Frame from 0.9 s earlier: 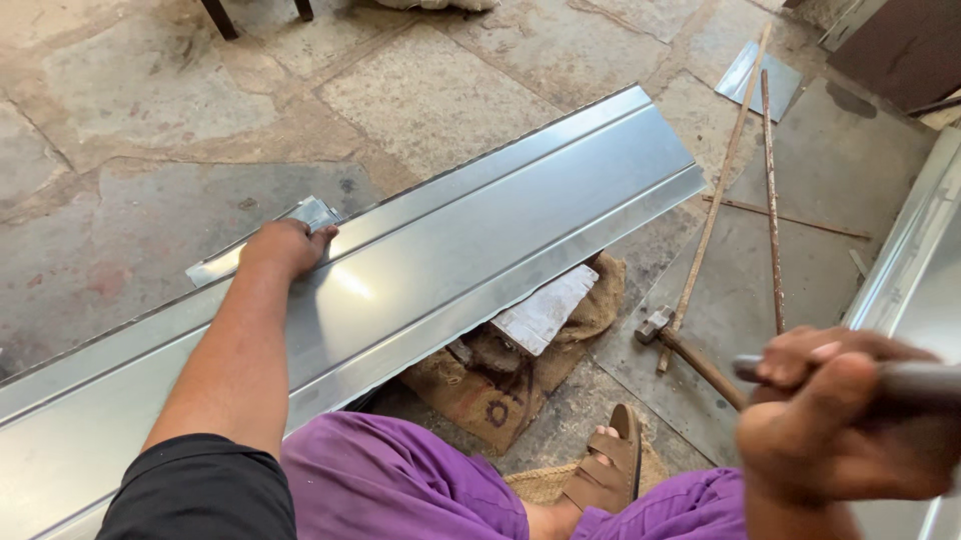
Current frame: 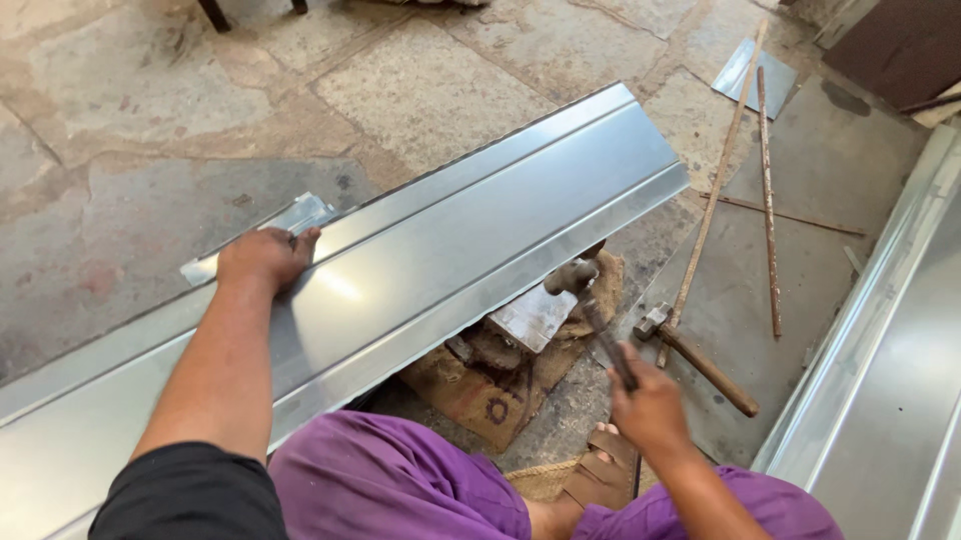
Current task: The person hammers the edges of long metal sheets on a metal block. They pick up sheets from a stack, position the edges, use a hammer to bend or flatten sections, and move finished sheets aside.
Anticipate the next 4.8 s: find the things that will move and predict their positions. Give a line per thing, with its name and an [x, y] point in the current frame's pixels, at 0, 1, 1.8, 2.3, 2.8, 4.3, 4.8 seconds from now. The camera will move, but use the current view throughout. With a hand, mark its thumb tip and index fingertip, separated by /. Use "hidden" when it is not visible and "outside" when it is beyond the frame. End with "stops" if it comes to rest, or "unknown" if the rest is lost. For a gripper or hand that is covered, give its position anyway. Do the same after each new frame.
long grooved metal sheet: [338, 303] [330, 306] [350, 302] [338, 303] [320, 329] stops
dark-handled metal hammer: [596, 322] [911, 337] [642, 297] [732, 248] [797, 269] [623, 288] [620, 317]
left hand: [313, 232]/[288, 247] [296, 246]/[271, 258] [325, 238]/[312, 237] [320, 231]/[291, 249] [308, 256]/[279, 278] [291, 257]/[262, 269] [293, 257]/[264, 269]
right hand: [617, 359]/[628, 327] [806, 324]/[833, 307] [651, 348]/[668, 319] [723, 326]/[754, 292] [752, 342]/[789, 317] [642, 341]/[650, 313] [644, 351]/[651, 324]

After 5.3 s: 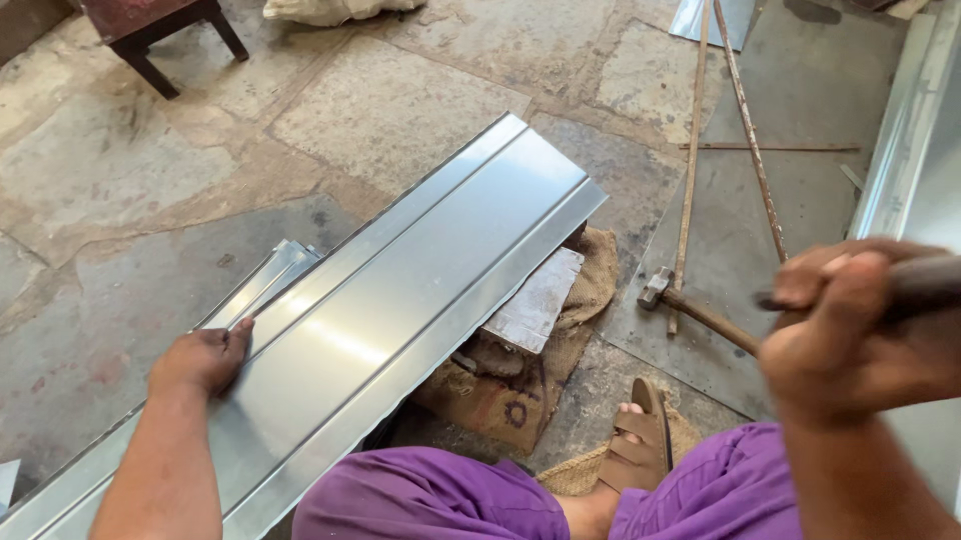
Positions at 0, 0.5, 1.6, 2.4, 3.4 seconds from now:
long grooved metal sheet: [291, 384] [290, 384] [287, 396] [301, 404] [321, 417]
dark-handled metal hammer: [919, 280] [761, 172] [592, 301] [656, 274] [633, 366]
left hand: [249, 320]/[232, 339] [249, 324]/[225, 344] [239, 339]/[218, 359] [493, 361]/[478, 286] [462, 391]/[478, 336]
right hand: [818, 272]/[807, 274] [715, 282]/[727, 262] [624, 351]/[623, 314] [662, 342]/[674, 306] [631, 378]/[631, 385]

